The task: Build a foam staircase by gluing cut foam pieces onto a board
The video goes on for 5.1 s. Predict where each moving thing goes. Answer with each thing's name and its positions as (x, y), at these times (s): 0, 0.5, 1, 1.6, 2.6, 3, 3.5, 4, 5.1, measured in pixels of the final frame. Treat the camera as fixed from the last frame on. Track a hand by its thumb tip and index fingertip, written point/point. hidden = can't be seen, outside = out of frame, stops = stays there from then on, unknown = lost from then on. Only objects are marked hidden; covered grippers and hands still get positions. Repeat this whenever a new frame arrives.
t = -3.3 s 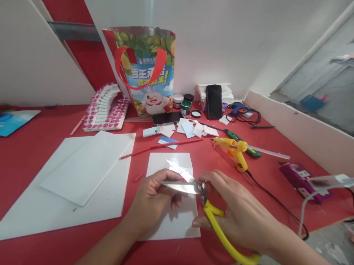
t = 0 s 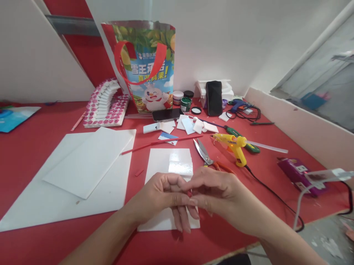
yellow hot glue gun: (234, 144) (234, 144) (234, 144) (233, 141) (196, 154) (198, 156) stops
tiny red straw piece: (189, 194) (184, 179) (182, 178) (176, 168) (153, 149) (155, 150) stops
left hand: (196, 200)/(189, 200) (194, 189)/(188, 186) (191, 181)/(188, 173) (181, 169)/(179, 169) (151, 147)/(149, 149) (152, 149)/(150, 151) (153, 150)/(152, 151) stops
right hand: (187, 197)/(181, 193) (189, 182)/(185, 183) (185, 177)/(180, 187) (226, 148)/(232, 156) (188, 165)/(186, 175) (189, 167)/(187, 178) stops

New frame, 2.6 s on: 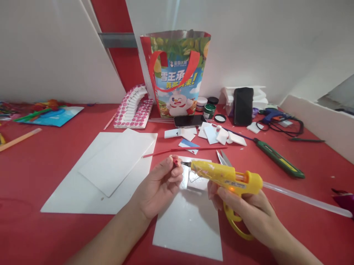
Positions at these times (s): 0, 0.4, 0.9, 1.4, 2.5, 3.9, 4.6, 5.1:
yellow hot glue gun: (232, 179) (233, 181) (230, 180) (230, 180) (231, 180) (292, 167) (290, 170) (291, 171)
tiny red straw piece: (176, 160) (177, 161) (177, 161) (178, 162) (178, 162) (181, 167) (202, 191) (210, 203)
left hand: (174, 157)/(173, 160) (174, 159)/(173, 162) (175, 160)/(175, 162) (174, 162)/(176, 162) (174, 162)/(177, 163) (184, 169)/(181, 169) (201, 191)/(197, 189) (208, 203)/(208, 206)
right hand: (217, 187)/(212, 197) (217, 189)/(213, 201) (215, 187)/(214, 202) (216, 188)/(215, 201) (216, 188)/(214, 201) (277, 168)/(265, 179) (274, 171)/(293, 190) (282, 239)/(275, 227)

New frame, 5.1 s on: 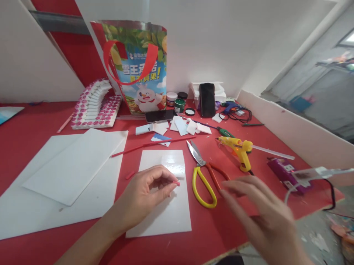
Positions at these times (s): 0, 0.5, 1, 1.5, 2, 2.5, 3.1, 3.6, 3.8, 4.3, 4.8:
left hand: (175, 183)/(176, 186) (177, 182)/(172, 191) (175, 181)/(173, 189) (176, 182)/(177, 190) (177, 183)/(182, 184) stops
right hand: (228, 196)/(225, 188) (184, 187)/(178, 188) (181, 184)/(178, 187) (183, 185)/(180, 187) (186, 181)/(182, 184) stops

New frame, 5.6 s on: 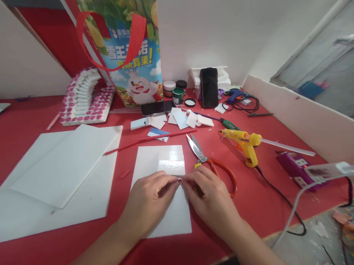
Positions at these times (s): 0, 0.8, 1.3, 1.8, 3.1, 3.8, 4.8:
small white foam rectangle: (180, 119) (180, 119) (180, 119) (180, 119) (180, 119) (180, 119) (183, 112)
left hand: (177, 182)/(181, 184) (176, 181)/(182, 185) (176, 182)/(180, 184) (169, 182)/(175, 183) (176, 181)/(179, 188) (176, 182)/(178, 184) (156, 166)/(159, 164)
right hand: (187, 179)/(183, 184) (186, 179)/(180, 183) (189, 181)/(184, 182) (193, 190)/(183, 173) (192, 189)/(179, 176) (197, 188)/(188, 171) (175, 120)/(180, 117)

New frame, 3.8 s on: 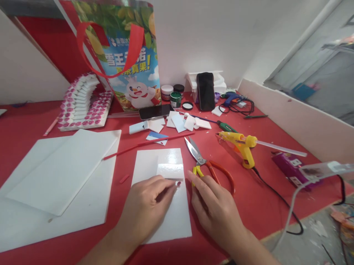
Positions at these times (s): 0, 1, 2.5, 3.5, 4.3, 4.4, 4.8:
small white foam rectangle: (178, 121) (181, 115) (170, 175) (170, 176) (157, 159) (155, 159) (144, 157)
left hand: (175, 185)/(177, 187) (155, 169)/(158, 167) (163, 184)/(171, 172) (165, 181)/(162, 173) (154, 166)/(149, 157) (152, 164)/(148, 156) (144, 160)/(138, 153)
right hand: (196, 190)/(187, 174) (173, 124)/(177, 121) (184, 185)/(180, 171) (185, 185)/(181, 171) (184, 184)/(182, 181) (183, 185)/(180, 183) (181, 184)/(177, 187)

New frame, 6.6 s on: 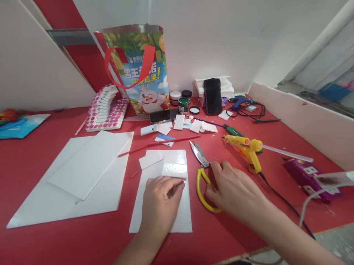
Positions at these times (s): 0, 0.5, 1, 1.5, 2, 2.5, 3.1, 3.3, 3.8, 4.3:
scissors with yellow and red handles: (206, 165) (221, 182) (218, 194) (215, 188) (210, 182) (210, 182) (232, 198) (227, 196) (202, 158) (197, 149)
tiny red straw piece: (184, 183) (183, 183) (181, 183) (181, 183) (181, 183) (181, 183) (181, 183) (186, 185) (183, 165) (175, 160)
white base board with glued foam step: (164, 189) (164, 189) (164, 189) (164, 189) (164, 189) (164, 189) (163, 189) (169, 194) (175, 191) (172, 183)
small white foam rectangle: (151, 159) (151, 159) (151, 159) (151, 159) (151, 159) (151, 159) (151, 159) (152, 162) (137, 186) (137, 200)
left hand: (180, 182)/(184, 186) (179, 184)/(184, 185) (173, 187)/(177, 186) (171, 188)/(177, 192) (168, 188)/(171, 199) (166, 187)/(169, 198) (152, 184)/(154, 179) (152, 196)/(148, 184) (174, 222)/(177, 213) (205, 247)/(209, 233)
right hand: (214, 182)/(214, 177) (224, 201)/(222, 181) (218, 223)/(219, 191) (215, 205)/(213, 184) (210, 198)/(208, 178) (210, 191)/(208, 177) (228, 216)/(232, 198) (219, 207)/(226, 197) (204, 171)/(201, 161) (198, 160)/(197, 152)

